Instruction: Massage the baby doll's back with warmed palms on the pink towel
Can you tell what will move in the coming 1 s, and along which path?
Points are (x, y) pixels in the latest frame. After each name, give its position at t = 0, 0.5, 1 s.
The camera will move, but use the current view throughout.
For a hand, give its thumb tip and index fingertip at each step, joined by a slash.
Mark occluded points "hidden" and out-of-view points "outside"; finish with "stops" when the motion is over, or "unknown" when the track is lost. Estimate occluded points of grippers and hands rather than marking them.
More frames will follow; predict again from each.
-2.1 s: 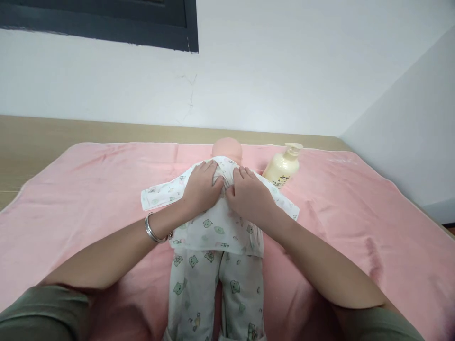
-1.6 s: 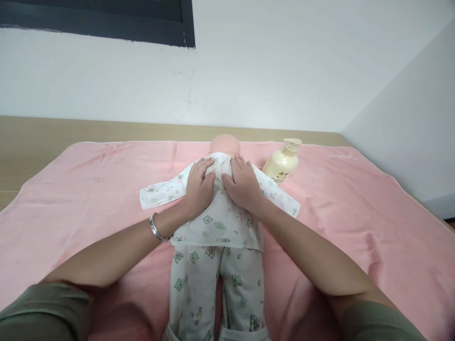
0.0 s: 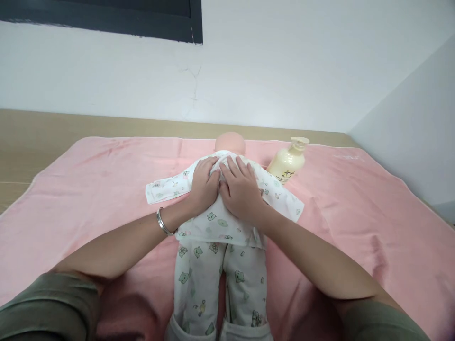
left hand: (218, 168)/(223, 161) (217, 171)/(221, 161) (231, 147)/(240, 156)
right hand: (225, 179)/(221, 163) (224, 176)/(230, 158) (249, 170)/(238, 164)

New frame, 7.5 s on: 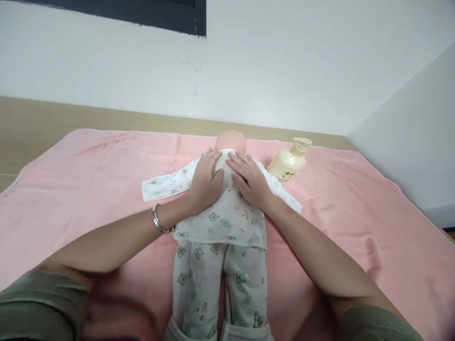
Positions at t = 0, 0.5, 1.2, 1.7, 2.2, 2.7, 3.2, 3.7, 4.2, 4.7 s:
left hand: (219, 169)/(224, 153) (219, 168)/(226, 157) (221, 165)/(225, 155) (220, 165)/(226, 157) (224, 164)/(229, 163) (222, 167)/(226, 160) (216, 166)/(220, 156) stops
right hand: (234, 172)/(224, 159) (227, 176)/(220, 158) (226, 185)/(215, 159) (225, 192)/(216, 168) (226, 190)/(218, 162) (220, 195)/(208, 172) (219, 195)/(216, 172) (223, 183)/(225, 162) (228, 182)/(230, 162) (227, 179)/(233, 160)

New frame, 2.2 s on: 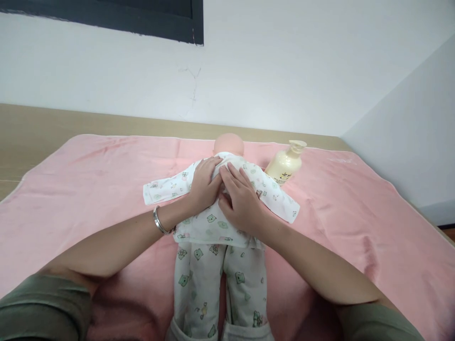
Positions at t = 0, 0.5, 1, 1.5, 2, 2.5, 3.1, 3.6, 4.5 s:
left hand: (222, 166)/(227, 165) (220, 169)/(224, 162) (215, 168)/(218, 158) (215, 168)/(218, 159) (216, 170)/(220, 160) (217, 170)/(220, 160) (222, 173)/(221, 159) (227, 179)/(225, 164) (221, 166)/(218, 170)
right hand: (225, 191)/(216, 165) (219, 196)/(207, 174) (218, 196)/(215, 174) (222, 185)/(224, 164) (226, 184)/(228, 164) (226, 181)/(231, 162) (229, 176)/(234, 159) (233, 168)/(236, 159) (227, 178)/(227, 160)

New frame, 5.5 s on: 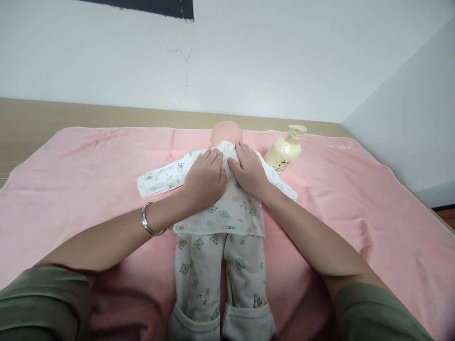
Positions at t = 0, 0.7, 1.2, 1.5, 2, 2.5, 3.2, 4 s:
right hand: (230, 156)/(232, 147) (230, 157)/(230, 151) (230, 158)/(230, 150) (228, 163)/(228, 152) (229, 161)/(230, 151) (230, 165)/(227, 160) (230, 165)/(227, 154) (228, 165)/(230, 152)

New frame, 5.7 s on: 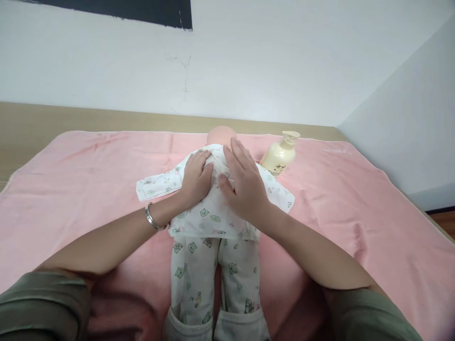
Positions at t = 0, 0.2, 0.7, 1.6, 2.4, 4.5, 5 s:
right hand: (221, 174)/(218, 149) (220, 171)/(218, 154) (218, 173)/(217, 154) (222, 172)/(219, 157) (314, 117)/(309, 102) (123, 335)/(106, 244) (154, 276)/(161, 172)

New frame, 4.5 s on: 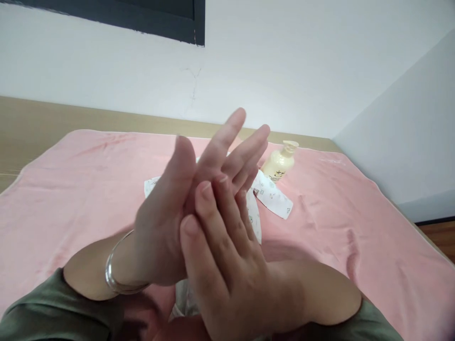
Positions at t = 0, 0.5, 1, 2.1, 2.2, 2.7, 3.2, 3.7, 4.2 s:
left hand: (168, 137)/(242, 122) (170, 122)/(225, 102) (224, 176)/(226, 166) (216, 172)/(218, 162) (214, 170)/(215, 159) (217, 172)/(219, 164) (218, 171)/(220, 161) (220, 169)/(219, 163) (219, 167)/(219, 166)
right hand: (157, 303)/(139, 229) (182, 257)/(193, 171) (227, 172)/(215, 164) (226, 179)/(229, 163) (220, 188)/(216, 170) (221, 183)/(216, 167) (221, 183)/(219, 167) (226, 182)/(231, 166) (224, 182)/(229, 165)

